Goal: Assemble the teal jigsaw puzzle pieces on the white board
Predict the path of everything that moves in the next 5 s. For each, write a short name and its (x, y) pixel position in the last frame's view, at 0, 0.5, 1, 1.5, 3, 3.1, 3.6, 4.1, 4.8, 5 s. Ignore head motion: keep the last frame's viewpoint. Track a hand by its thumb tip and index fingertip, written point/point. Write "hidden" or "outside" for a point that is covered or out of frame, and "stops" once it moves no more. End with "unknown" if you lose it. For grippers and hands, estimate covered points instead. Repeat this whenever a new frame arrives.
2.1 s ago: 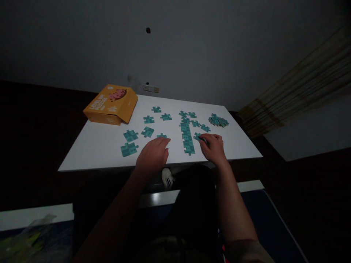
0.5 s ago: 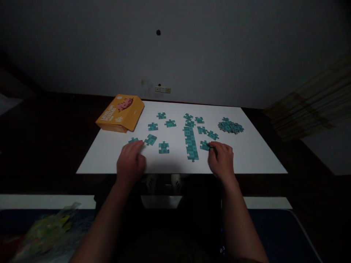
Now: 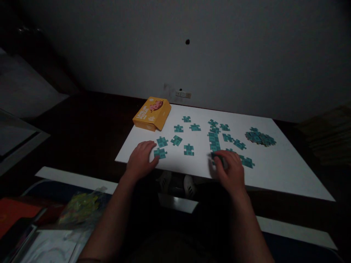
teal puzzle piece: (176, 140) (176, 140) (176, 140) (176, 140) (176, 140) (176, 140) (176, 141) (219, 168) (221, 170) (222, 170)
teal puzzle piece: (160, 153) (161, 155) (169, 156) (173, 158) (155, 154) (152, 152) stops
left hand: (156, 156)/(157, 147) (160, 159)/(158, 152) (167, 160)/(165, 154) (171, 161)/(169, 155) (152, 156)/(156, 149) (150, 153)/(154, 147) (153, 146)/(157, 144) (198, 167)/(203, 164) (217, 173)/(220, 170) (218, 174)/(219, 171)
right hand: (217, 159)/(212, 156) (171, 172)/(165, 166) (173, 172)/(170, 166) (212, 170)/(209, 163) (178, 162)/(174, 159) (178, 155)/(175, 152) (177, 145)/(172, 135) (227, 171)/(229, 158) (226, 170)/(227, 161) (227, 170)/(227, 162)

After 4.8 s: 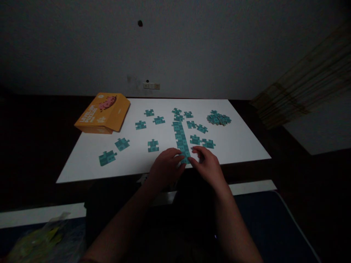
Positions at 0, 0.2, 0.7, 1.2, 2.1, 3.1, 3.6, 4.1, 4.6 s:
teal puzzle piece: (177, 111) (177, 111) (177, 111) (177, 111) (177, 111) (177, 111) (171, 110) (173, 108) (167, 145)
left hand: (183, 163)/(185, 160) (183, 164)/(185, 161) (184, 164)/(185, 160) (185, 165)/(184, 165) (185, 164)/(185, 162) (185, 165)/(184, 163) (187, 166)/(186, 164) (187, 165)/(186, 162) (149, 154)/(153, 145)
right hand: (191, 157)/(191, 149) (191, 158)/(191, 150) (192, 159)/(188, 151) (192, 159)/(188, 152) (192, 162)/(188, 154) (185, 123)/(181, 118) (171, 114)/(167, 111) (172, 109)/(169, 107) (169, 142)/(167, 138)

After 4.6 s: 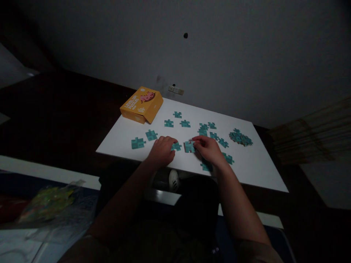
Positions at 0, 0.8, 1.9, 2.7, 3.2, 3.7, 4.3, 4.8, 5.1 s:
teal puzzle piece: (185, 123) (185, 123) (185, 123) (185, 123) (185, 123) (185, 123) (185, 124) (181, 131) (181, 130)
teal puzzle piece: (190, 147) (183, 149) (179, 148) (179, 147) (178, 148) (183, 147) stops
right hand: (193, 145)/(190, 141) (182, 145)/(174, 143) (179, 152)/(173, 143) (178, 152)/(173, 144) (178, 152)/(172, 143) (183, 152)/(178, 143) (188, 127)/(184, 119) (182, 134)/(182, 127) (188, 136)/(178, 124)

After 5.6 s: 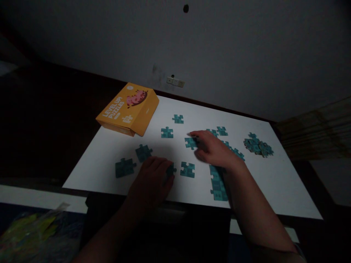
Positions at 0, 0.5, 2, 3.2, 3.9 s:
teal puzzle piece: (171, 169) (172, 169) (172, 169) (172, 174) (175, 180)
teal puzzle piece: (178, 119) (178, 119) (188, 131) stops
left hand: (169, 174)/(174, 165) (169, 174)/(174, 165) (169, 175)/(174, 167) (165, 172)/(170, 167) (171, 123)/(160, 121)
right hand: (199, 151)/(188, 135) (194, 149)/(188, 134) (192, 136)/(188, 126) (264, 161)/(259, 151) (234, 176)/(233, 162)

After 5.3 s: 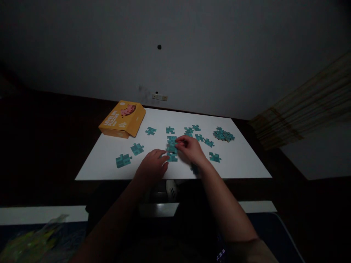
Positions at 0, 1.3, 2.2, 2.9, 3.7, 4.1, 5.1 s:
teal puzzle piece: (196, 127) (196, 127) (196, 127) (196, 127) (196, 126) (195, 128) (174, 119)
teal puzzle piece: (209, 142) (209, 142) (208, 144) (164, 123) (159, 124) stops
teal puzzle piece: (172, 146) (154, 143) (151, 147) stops
teal puzzle piece: (214, 157) (172, 147) (164, 149) stops
left hand: (164, 162)/(169, 159) (162, 155)/(158, 146) (164, 165)/(158, 150) (173, 172)/(174, 162) (157, 151)/(163, 144) (158, 125)/(155, 123) (156, 126)/(155, 123)
right hand: (175, 145)/(175, 142) (178, 146)/(174, 145) (208, 147)/(204, 141) (167, 121)/(166, 118) (197, 130)/(193, 125) (200, 133)/(193, 123) (177, 119)/(177, 118)

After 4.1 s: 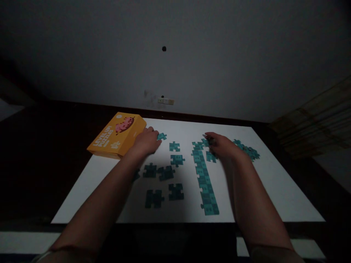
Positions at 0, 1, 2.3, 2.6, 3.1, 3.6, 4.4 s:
teal puzzle piece: (206, 141) (180, 131) (177, 133) stops
teal puzzle piece: (211, 157) hidden (209, 149) (202, 139) (191, 131) (188, 133) (188, 133)
left hand: (161, 139)/(158, 136) (159, 140)/(158, 136) (160, 140)/(159, 135) (160, 140)/(159, 135) (160, 141)/(160, 136) (157, 132)/(163, 128) (118, 202)/(114, 182)
right hand: (213, 148)/(204, 134) (184, 131)/(184, 129) (211, 153)/(214, 150) (205, 141)/(208, 141) (194, 131)/(198, 130) (210, 123)/(209, 126) (213, 160)/(213, 160)

